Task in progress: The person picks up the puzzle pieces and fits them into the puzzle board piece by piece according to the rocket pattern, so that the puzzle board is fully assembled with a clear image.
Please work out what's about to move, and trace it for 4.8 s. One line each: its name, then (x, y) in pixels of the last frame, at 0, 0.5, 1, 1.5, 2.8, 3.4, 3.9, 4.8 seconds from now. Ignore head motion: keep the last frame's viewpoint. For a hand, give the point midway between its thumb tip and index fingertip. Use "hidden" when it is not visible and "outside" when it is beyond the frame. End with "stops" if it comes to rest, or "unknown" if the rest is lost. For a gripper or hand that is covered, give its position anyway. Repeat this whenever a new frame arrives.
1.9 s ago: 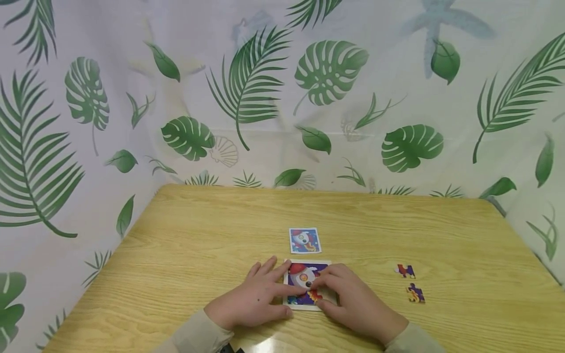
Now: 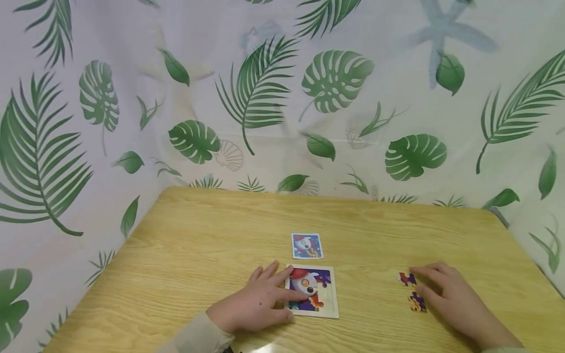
red and purple puzzle piece: (407, 278) (407, 279) (408, 278) (410, 277) (346, 273) (328, 286) stops
right hand: (409, 267) (407, 270) (408, 273) (409, 272) (349, 267) (333, 280) stops

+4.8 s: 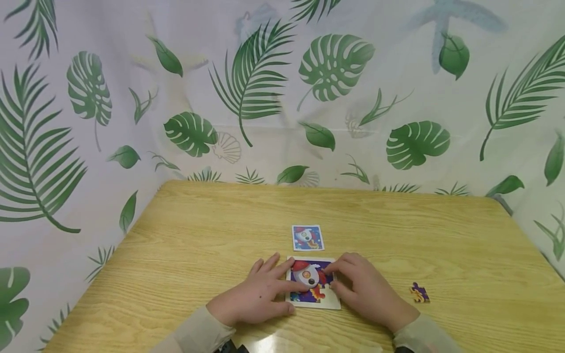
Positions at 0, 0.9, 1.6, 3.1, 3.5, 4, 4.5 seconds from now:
purple puzzle piece with yellow flame: (419, 292) (419, 292) hidden (420, 288) (420, 289) (421, 286) (419, 278)
right hand: (332, 270) (336, 273) (377, 265) (408, 278) (410, 278) (412, 276) (411, 268)

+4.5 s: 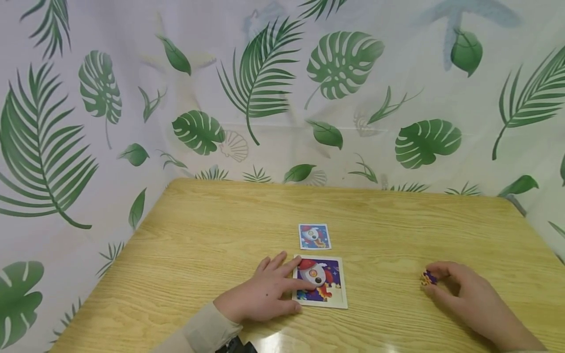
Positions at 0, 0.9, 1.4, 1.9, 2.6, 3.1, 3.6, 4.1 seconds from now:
purple puzzle piece with yellow flame: (428, 279) (386, 281) (359, 281) (344, 286) (333, 293) stops
right hand: (420, 269) (379, 270) (355, 269) (341, 275) (338, 286) (336, 286) (337, 283) (343, 282)

